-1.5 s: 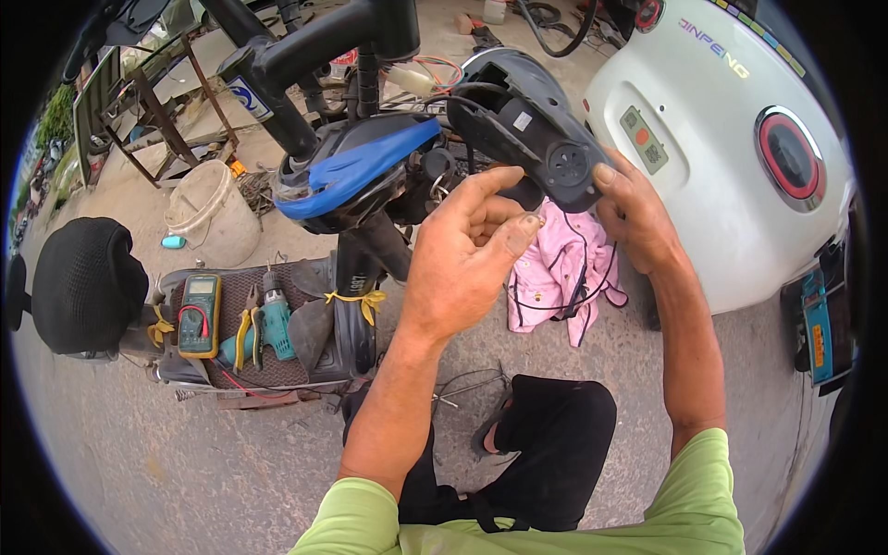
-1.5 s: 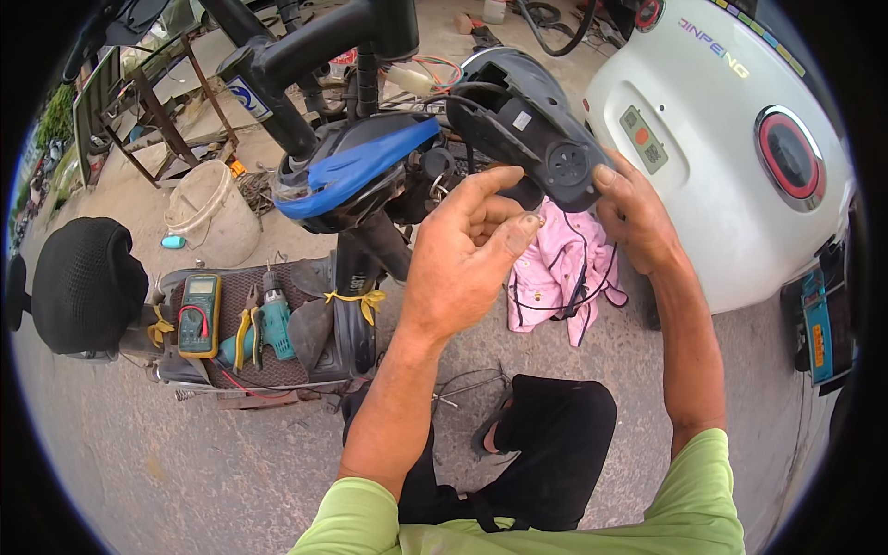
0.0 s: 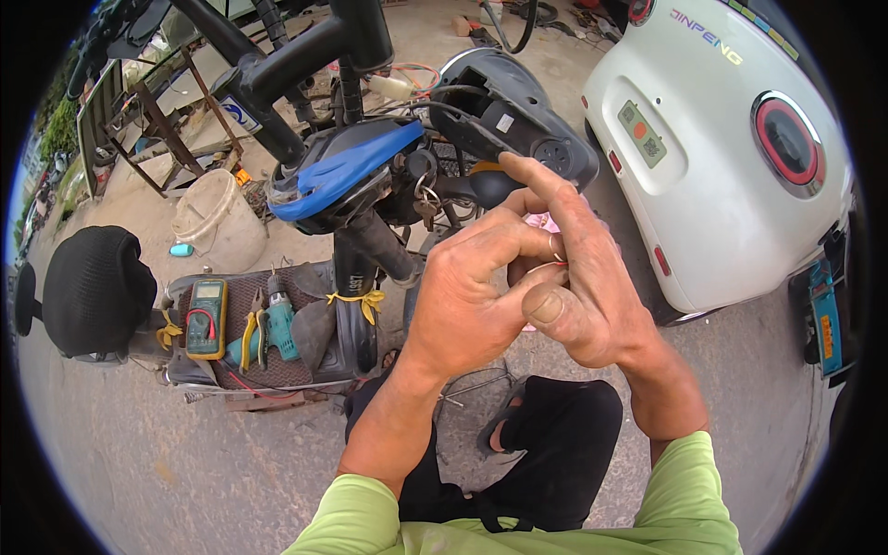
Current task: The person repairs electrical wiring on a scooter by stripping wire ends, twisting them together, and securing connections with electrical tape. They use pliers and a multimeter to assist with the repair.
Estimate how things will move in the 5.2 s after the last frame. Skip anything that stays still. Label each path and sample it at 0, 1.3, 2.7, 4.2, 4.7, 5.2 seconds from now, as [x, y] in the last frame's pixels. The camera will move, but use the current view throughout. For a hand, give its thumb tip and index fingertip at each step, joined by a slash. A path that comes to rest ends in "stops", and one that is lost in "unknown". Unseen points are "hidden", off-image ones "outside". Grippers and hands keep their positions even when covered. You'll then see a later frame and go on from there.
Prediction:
black cable with red and yellow wire ends: [558, 255] [542, 304] [558, 315] [562, 326] [558, 322] [562, 318]
left hand: [554, 279]/[552, 251] [451, 208]/[467, 194] [550, 257]/[543, 255] [538, 267]/[532, 243] [539, 256]/[531, 256] [521, 251]/[516, 247]
right hand: [534, 312]/[520, 160] [552, 226]/[545, 220] [572, 259]/[554, 248] [566, 254]/[542, 258] [561, 264]/[552, 263] [564, 260]/[559, 256]

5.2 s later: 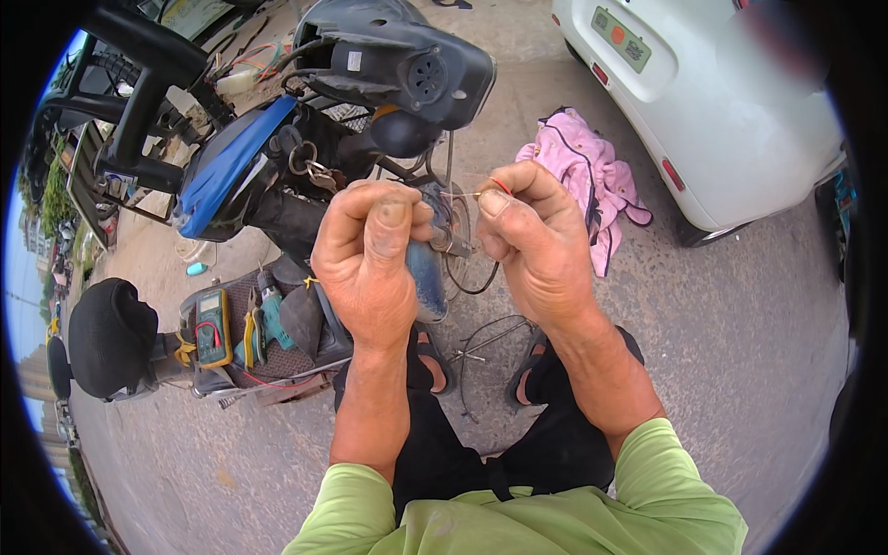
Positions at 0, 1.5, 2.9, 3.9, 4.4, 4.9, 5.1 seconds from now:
black cable with red and yellow wire ends: [495, 271] [489, 275] [479, 268] [472, 256] [478, 286] [486, 288] [492, 287]
left hand: [407, 201]/[409, 196] [432, 210]/[447, 183] [439, 217]/[437, 176] [438, 229]/[447, 199] [433, 232]/[439, 222] [401, 235]/[438, 214] [349, 229]/[423, 183]
right hand: [482, 196]/[478, 193] [465, 211]/[467, 197] [465, 227]/[471, 208] [462, 229]/[472, 215] [460, 238]/[465, 224] [472, 233]/[471, 216] [483, 222]/[478, 209]

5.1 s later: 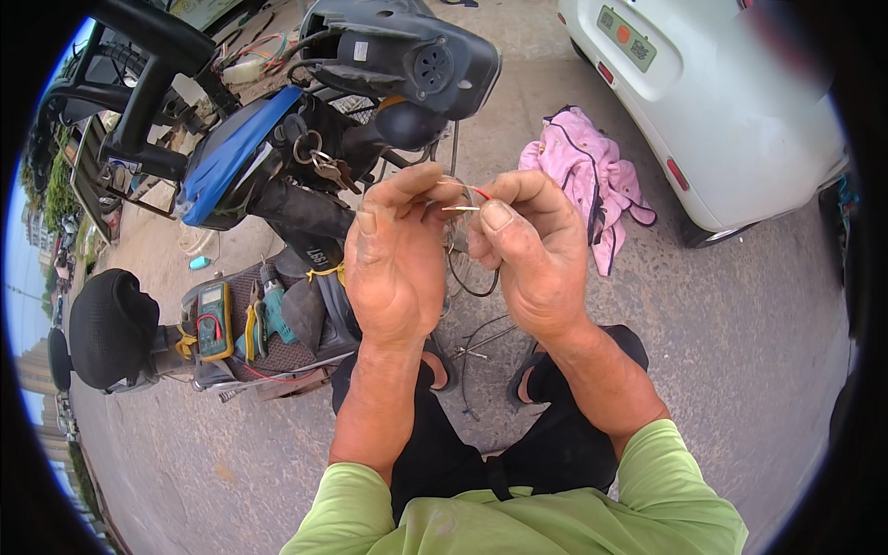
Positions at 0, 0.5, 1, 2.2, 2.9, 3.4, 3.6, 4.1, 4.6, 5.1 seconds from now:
black cable with red and yellow wire ends: [495, 277] [493, 278] [494, 278] [477, 245] [480, 245] [478, 246] [478, 247] [474, 246] [470, 246] [499, 280]
left hand: [351, 217]/[427, 173] [446, 223]/[444, 221] [452, 223]/[448, 215] [433, 215]/[455, 190] [449, 233]/[467, 195] [452, 242]/[460, 201] [450, 237]/[454, 212] [449, 229]/[445, 229] [441, 220]/[434, 223] [430, 221]/[427, 172]
right hand: [487, 211]/[481, 199] [479, 218]/[474, 207] [479, 216]/[476, 205] [456, 233]/[469, 221] [463, 240]/[463, 221] [460, 242]/[468, 227] [458, 239]/[471, 227] [453, 249]/[457, 234] [450, 248]/[454, 233] [470, 218]/[466, 210]

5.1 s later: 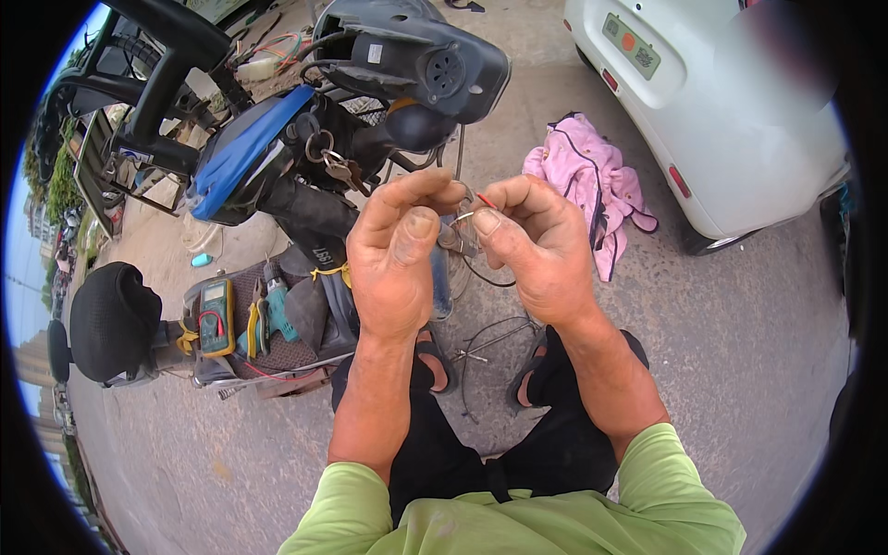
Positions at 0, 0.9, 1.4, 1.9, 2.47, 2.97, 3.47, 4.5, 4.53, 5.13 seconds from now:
black cable with red and yellow wire ends: [505, 280] [498, 281] [500, 272] [507, 314] [500, 286] [475, 248] [481, 217] [408, 199] [405, 201] [418, 235]
white connector with multicolored wires: hidden hidden hidden [284, 59] [278, 79] [279, 60] stops
left hand: [441, 221]/[438, 174] [466, 222]/[454, 223] [293, 124]/[296, 102] [260, 55]/[272, 64] [247, 77]/[262, 85] [246, 71]/[277, 63] [240, 72]/[269, 57] stops
right hand: [479, 220]/[474, 212] [487, 211]/[484, 210] [486, 186]/[485, 182] [485, 245]/[484, 241] [409, 159]/[413, 159] [345, 89]/[356, 95] [332, 67]/[352, 73] [320, 38]/[327, 61] [325, 32]/[329, 56] [386, 55]/[353, 86]

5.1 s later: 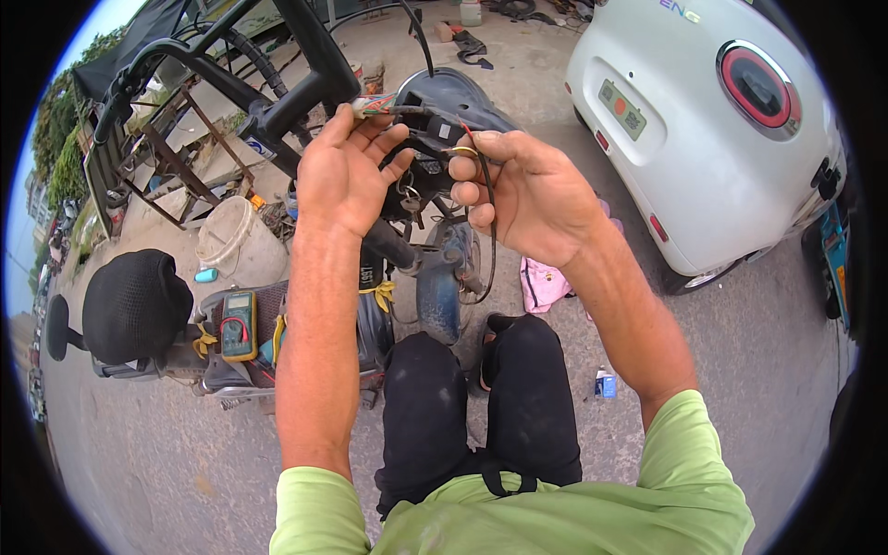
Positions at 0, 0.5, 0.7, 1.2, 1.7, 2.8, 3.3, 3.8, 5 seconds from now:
black cable with red and yellow wire ends: [493, 243] [522, 255] [551, 294] [555, 356] [544, 386] [516, 412] [513, 412] [506, 414] [510, 298]
left hand: [340, 109]/[373, 106] [339, 106]/[374, 103] [336, 108]/[372, 102] [341, 119]/[369, 126] [360, 129]/[385, 128] [458, 287]/[460, 291] [458, 289]/[457, 283] [461, 289]/[453, 286] [422, 239]/[421, 226]
right hand: [486, 134]/[463, 148] [540, 143]/[511, 154] [595, 191]/[572, 201] [613, 278]/[601, 282] [593, 324]/[579, 326] [572, 358]/[560, 367] [571, 356]/[558, 365] [568, 353]/[556, 360] [521, 258]/[517, 255]

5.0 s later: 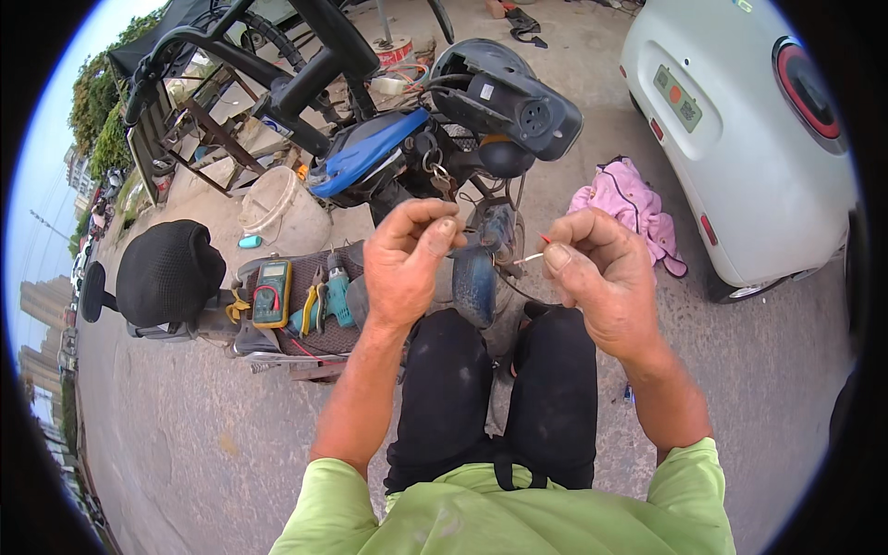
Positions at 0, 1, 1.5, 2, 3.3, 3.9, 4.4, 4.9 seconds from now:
black cable with red and yellow wire ends: [534, 294] [550, 240] [444, 113] [431, 102] [409, 107] [407, 105] [405, 103] [428, 110]
white connector with multicolored wires: hidden [413, 81] [410, 83] [415, 83] [398, 92] [398, 92] [402, 93] [406, 87]
left hand: [447, 222]/[449, 207] [389, 97]/[394, 72] [391, 98]/[394, 75] [392, 98]/[396, 74] [390, 107]/[388, 78] stops
right hand: [547, 253]/[543, 248] [488, 100]/[485, 106] [446, 108]/[450, 101] [433, 102]/[439, 104] [407, 115]/[420, 107] [400, 118]/[417, 112] [401, 114]/[414, 106] [429, 115]/[434, 108]

